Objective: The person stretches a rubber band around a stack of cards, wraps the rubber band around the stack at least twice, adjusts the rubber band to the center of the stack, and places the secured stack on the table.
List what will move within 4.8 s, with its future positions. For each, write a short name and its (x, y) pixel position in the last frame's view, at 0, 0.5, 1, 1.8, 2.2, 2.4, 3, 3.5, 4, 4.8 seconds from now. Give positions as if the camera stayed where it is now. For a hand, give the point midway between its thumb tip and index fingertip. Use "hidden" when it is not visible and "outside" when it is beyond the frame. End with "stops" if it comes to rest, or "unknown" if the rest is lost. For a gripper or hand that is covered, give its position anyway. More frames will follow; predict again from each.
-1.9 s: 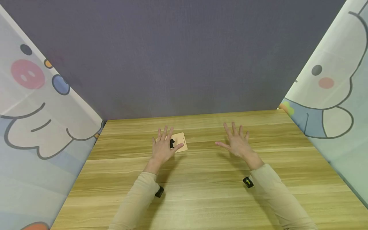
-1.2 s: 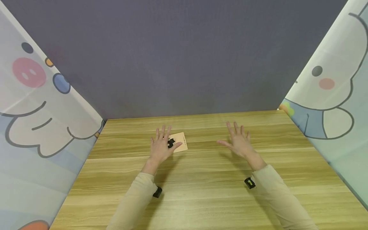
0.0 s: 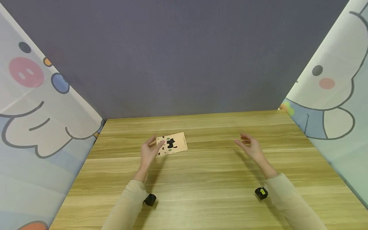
left hand: (157, 140) (155, 144) (154, 146) (159, 147) stops
right hand: (241, 139) (246, 145) (248, 146) (249, 148) (249, 149) (249, 149) (249, 148) (249, 145) (249, 147) (246, 145)

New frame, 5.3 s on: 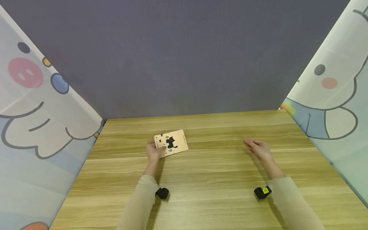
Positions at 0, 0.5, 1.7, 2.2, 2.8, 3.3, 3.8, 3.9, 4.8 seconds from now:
stack of cream cards with black cat picture: (171, 143) (173, 143) (182, 143) (183, 144) (186, 144) (187, 144) (192, 144) (194, 143) (202, 142)
yellow rubber band: (248, 143) (248, 143) (246, 142) (246, 144) (244, 148) (241, 148) (237, 146) (234, 146) (223, 144)
left hand: (158, 146) (160, 146) (170, 146) (171, 147) (171, 146) (173, 144) (177, 145) (179, 144) (187, 143)
right hand: (248, 142) (251, 143) (244, 138) (239, 143) (237, 152) (238, 150) (231, 146) (228, 147) (218, 144)

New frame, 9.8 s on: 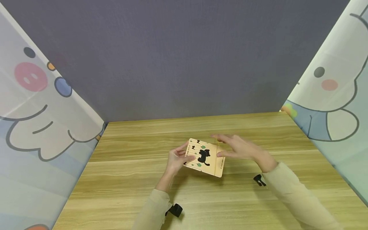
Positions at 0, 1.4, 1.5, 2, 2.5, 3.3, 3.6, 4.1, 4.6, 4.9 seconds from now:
stack of cream cards with black cat picture: (205, 157) (201, 152) (201, 152) (201, 150) (200, 148) (201, 143) (199, 142) stops
yellow rubber band: (217, 157) (213, 153) (213, 153) (214, 151) (213, 148) (213, 141) (211, 139) stops
left hand: (192, 152) (187, 148) (186, 148) (186, 146) (184, 146) (185, 142) (184, 141) stops
right hand: (215, 148) (212, 163) (212, 162) (211, 159) (212, 154) (213, 146) (217, 145) (216, 149) (214, 153) (213, 153)

